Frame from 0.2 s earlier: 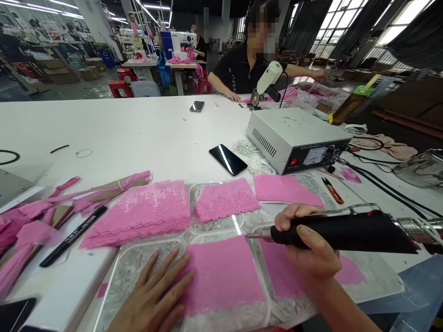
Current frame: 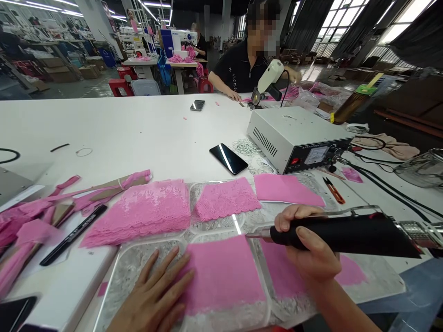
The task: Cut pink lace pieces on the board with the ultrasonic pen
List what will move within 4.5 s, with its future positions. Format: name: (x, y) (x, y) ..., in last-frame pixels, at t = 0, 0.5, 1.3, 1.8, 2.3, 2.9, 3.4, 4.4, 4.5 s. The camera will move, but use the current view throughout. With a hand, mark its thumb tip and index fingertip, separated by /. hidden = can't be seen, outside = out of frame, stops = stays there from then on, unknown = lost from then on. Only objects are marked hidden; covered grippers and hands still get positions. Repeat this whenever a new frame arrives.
black ultrasonic pen: (344, 232) (349, 235) (359, 253) (374, 280) (368, 280) (302, 241) (292, 240) (236, 246) (231, 248)
left hand: (179, 295)/(195, 270) (178, 296)/(195, 273) (178, 303)/(195, 279) (174, 303)/(193, 282) (174, 305)/(193, 283) (167, 317)/(185, 296) (166, 324)/(183, 299) outside/(169, 319) outside/(167, 322)
right hand: (299, 227)/(299, 219) (306, 229)/(306, 223) (307, 243)/(308, 238) (332, 271)/(327, 263) (325, 270)/(324, 266) (265, 235)/(266, 227) (261, 233)/(262, 227) (212, 242)/(213, 236) (207, 244)/(208, 238)

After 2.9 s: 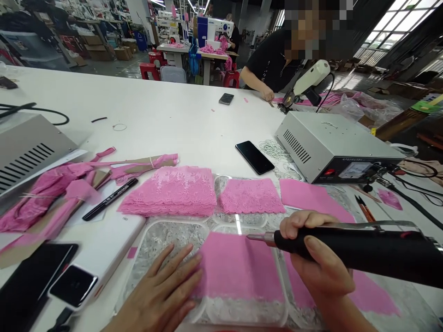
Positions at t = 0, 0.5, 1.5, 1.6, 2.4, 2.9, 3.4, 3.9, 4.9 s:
black ultrasonic pen: (356, 249) (345, 246) (284, 239) (278, 239) (256, 258) (251, 261) (227, 281) (213, 290) outside
left hand: (188, 289)/(206, 275) (188, 295)/(204, 277) (173, 315)/(191, 292) (171, 318)/(189, 293) (164, 330)/(183, 305) outside/(180, 310) outside/(178, 316) outside/(181, 316) (286, 281)/(291, 271)
right hand: (306, 235)/(309, 227) (302, 232)/(305, 227) (252, 230)/(254, 224) (246, 231)/(249, 225) (231, 247)/(236, 243) (228, 252)/(234, 247) (206, 272)/(219, 264) (192, 285)/(204, 278) (410, 245)/(413, 238)

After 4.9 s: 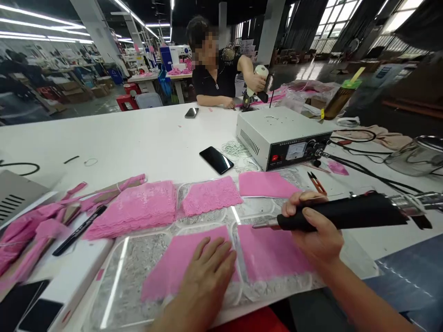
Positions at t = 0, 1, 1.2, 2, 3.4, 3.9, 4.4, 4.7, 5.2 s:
black ultrasonic pen: (339, 212) (313, 202) (312, 202) (422, 219) outside outside outside outside outside
left hand: (230, 265)/(238, 255) (248, 257)/(251, 242) (246, 256)/(252, 242) (242, 253)/(253, 238) unknown
right hand: (304, 208)/(305, 202) (279, 202)/(279, 196) (278, 203)/(279, 199) (364, 208)/(367, 202) outside outside outside outside/(441, 239) (408, 232)/(408, 227)

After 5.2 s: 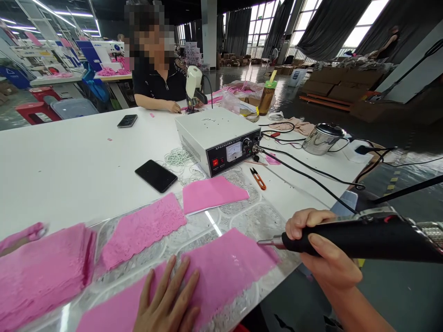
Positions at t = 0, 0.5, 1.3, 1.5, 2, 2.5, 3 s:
black ultrasonic pen: (356, 239) (344, 232) (325, 227) (306, 226) (286, 225) (268, 226) (260, 226)
left hand: (186, 298)/(199, 271) (185, 301)/(199, 273) (186, 303)/(198, 276) (181, 306)/(196, 278) (185, 308)/(194, 281) (185, 312)/(194, 283) (189, 314)/(191, 285)
right hand: (313, 232)/(312, 227) (301, 229)/(301, 223) (287, 226)/(287, 219) (268, 226)/(269, 219) (245, 229)/(247, 223) (231, 234)/(231, 227) (221, 236)/(222, 231)

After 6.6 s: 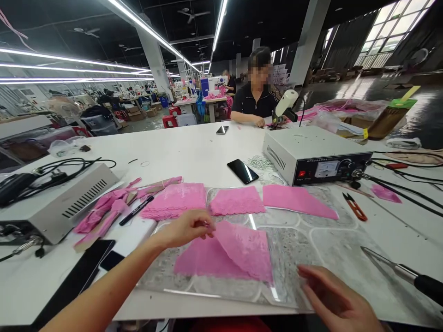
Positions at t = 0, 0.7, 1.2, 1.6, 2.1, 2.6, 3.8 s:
lined pink lace piece: (202, 259) (208, 264) (213, 267) (198, 191) hidden hidden hidden
lined pink lace piece: (242, 247) (218, 252) (214, 250) (195, 187) (184, 197) (176, 195) (176, 195)
thin pink lace piece: hidden hidden hidden hidden hidden (231, 199) (222, 246)
left hand: (210, 228)/(214, 231) (179, 266)/(185, 274) unknown
right hand: (292, 285)/(287, 270) (254, 277)/(244, 273) (252, 261)/(251, 270) (216, 175)/(222, 183) (216, 199)/(213, 202) (232, 205)/(229, 206) (236, 211)/(230, 208)

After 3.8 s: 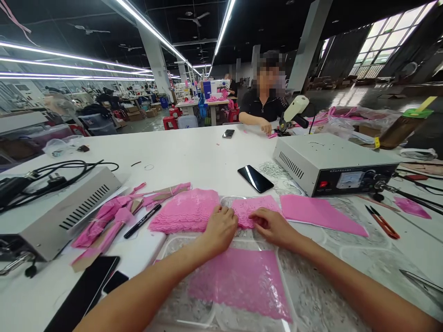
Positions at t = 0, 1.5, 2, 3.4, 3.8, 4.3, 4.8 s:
thin pink lace piece: (249, 210) (311, 190) (343, 259) (338, 262) (338, 262) hidden hidden
plain pink fabric piece: (318, 213) (318, 213) (318, 213) (314, 203) (347, 254) (350, 265) (354, 265)
left hand: (231, 223)/(233, 225) (290, 215)/(290, 218) (314, 277)/(313, 285) (312, 206)/(303, 205) (317, 256)/(317, 262) (312, 267)/(312, 274) (318, 264)/(322, 272)
right hand: (256, 224)/(249, 220) (342, 183)/(339, 187) (417, 293)/(419, 305) (329, 216)/(322, 213) (397, 276)/(379, 275) (414, 295)/(389, 285) (440, 306)/(419, 291)

